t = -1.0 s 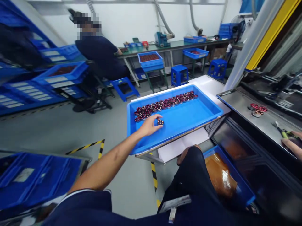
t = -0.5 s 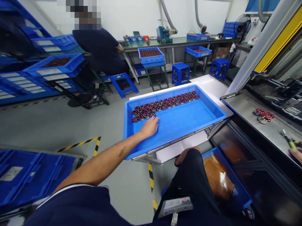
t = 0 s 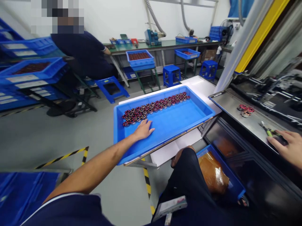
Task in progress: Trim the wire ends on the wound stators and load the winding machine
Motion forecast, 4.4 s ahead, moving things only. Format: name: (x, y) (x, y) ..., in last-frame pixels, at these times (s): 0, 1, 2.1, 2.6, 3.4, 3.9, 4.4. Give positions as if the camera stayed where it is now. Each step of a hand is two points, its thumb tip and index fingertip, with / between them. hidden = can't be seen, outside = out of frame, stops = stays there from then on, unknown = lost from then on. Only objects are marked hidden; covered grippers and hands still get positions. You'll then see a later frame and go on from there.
wound stator with red and copper coils: (242, 108) (237, 106) outside outside outside outside outside
wire cutters with green and black handles: (269, 133) (272, 135) outside stops
left hand: (156, 128)/(154, 122) (244, 109)/(242, 105) outside outside outside outside outside
right hand: (268, 137)/(270, 132) (262, 135)/(267, 131) outside outside outside outside outside

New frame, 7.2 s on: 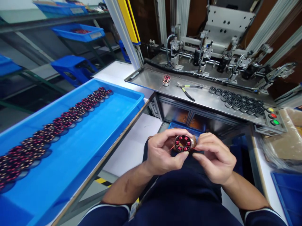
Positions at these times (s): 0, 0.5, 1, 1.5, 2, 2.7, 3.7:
wound stator with red and copper coils: (183, 144) (188, 147) (189, 145) (190, 140) (190, 137) (189, 140) (192, 150)
left hand: (190, 153)/(190, 135) (194, 159)/(195, 141) (199, 157)/(192, 138) (189, 151)/(193, 135) (181, 156)/(187, 137) (185, 151)/(188, 137) (188, 168)/(187, 149)
right hand: (193, 153)/(194, 149) (193, 157)/(192, 156) (201, 148)/(199, 150) (201, 140)/(198, 144) (201, 136)/(200, 144) (201, 142)/(198, 148) (203, 146)/(200, 151)

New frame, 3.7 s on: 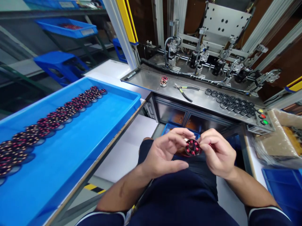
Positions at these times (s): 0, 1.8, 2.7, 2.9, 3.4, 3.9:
wound stator with red and copper coils: (192, 148) (167, 142) (181, 142) (184, 136) (187, 147) (186, 144)
left hand: (189, 165)/(188, 147) (153, 150)/(161, 130) (174, 126)/(194, 151) (181, 138)/(191, 135) (184, 132)/(199, 155) (177, 123)/(198, 148)

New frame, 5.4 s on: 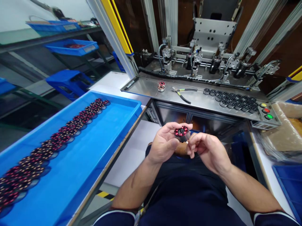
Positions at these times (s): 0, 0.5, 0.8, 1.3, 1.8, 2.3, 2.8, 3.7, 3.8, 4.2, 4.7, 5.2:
wound stator with red and copper coils: (182, 134) (193, 144) (190, 143) (191, 145) (190, 146) (188, 147) (167, 151) (150, 132) (148, 133) (150, 134) (166, 136) (167, 138)
wire cutters with green and black handles: (180, 93) (180, 93) (180, 93) (180, 93) (180, 93) (180, 93) (180, 93) (180, 92) (182, 93) (197, 107) (191, 154) (186, 156)
left hand: (180, 142)/(181, 129) (194, 162)/(192, 131) (197, 156)/(194, 134) (196, 156)/(197, 137) (189, 153)/(199, 137) (187, 155)/(194, 145) (172, 162)/(173, 146) (149, 132)/(150, 125) (148, 132)/(150, 126) (150, 133)/(150, 128) (172, 144)/(168, 129) (172, 145)/(168, 131)
right hand: (199, 139)/(189, 148) (193, 150)/(195, 138) (197, 151)/(197, 144) (208, 151)/(206, 149) (201, 147)/(196, 150) (200, 167)/(204, 149) (190, 147)/(185, 145) (181, 98)/(183, 90) (182, 96)/(184, 92) (201, 115)/(190, 110) (189, 168)/(184, 146) (187, 167)/(179, 148)

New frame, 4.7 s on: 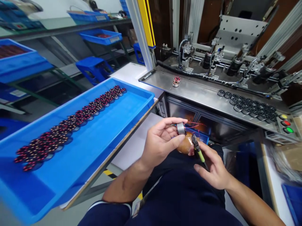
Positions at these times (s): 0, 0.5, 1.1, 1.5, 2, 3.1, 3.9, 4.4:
wound stator with red and copper coils: (180, 129) (180, 131) (180, 134) (180, 135) (180, 134) (181, 136) (182, 136) (180, 134)
wire cutters with green and black handles: (199, 152) (195, 153) (197, 156) (196, 155) (196, 154) (194, 151) (199, 147) (206, 158)
left hand: (185, 137)/(182, 122) (185, 138)/(182, 124) (181, 137)/(183, 129) (181, 139)/(184, 131) (181, 138)/(184, 130) (181, 142)/(184, 134) (182, 145)/(182, 133) (179, 139)/(182, 132)
right hand: (195, 165)/(193, 143) (193, 164)/(190, 143) (197, 167)/(191, 145) (195, 166)/(190, 143) (196, 163)/(190, 142) (194, 161)/(189, 139) (198, 159)/(194, 138) (208, 174)/(202, 147)

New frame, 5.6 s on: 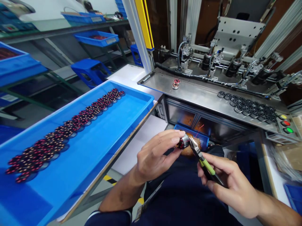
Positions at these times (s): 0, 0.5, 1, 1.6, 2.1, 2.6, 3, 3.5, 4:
wound stator with red and copper coils: (184, 141) (171, 141) (152, 137) (145, 137) (75, 138) hidden hidden hidden hidden
wound stator with red and copper coils: (176, 86) (176, 86) (176, 86) (176, 86) (176, 86) (176, 86) (176, 86) (174, 85) (169, 100)
wire cutters with green and black handles: (204, 163) (212, 154) (210, 153) (202, 92) (200, 91) (199, 90) (198, 91) (196, 92) (197, 88)
left hand: (182, 147)/(183, 140) (170, 151)/(159, 123) (143, 146)/(151, 116) (135, 151)/(139, 121) (81, 130)/(77, 127) (102, 137)/(94, 131) (103, 129)/(95, 125) (176, 83)/(175, 80) (173, 105)/(168, 93)
right hand: (209, 181)/(197, 153) (211, 168)/(205, 146) (210, 167)/(205, 150) (202, 97)/(204, 90) (198, 95)/(202, 90) (198, 95)/(200, 93) (197, 94)/(199, 92) (196, 94)/(198, 91) (193, 92)/(195, 89)

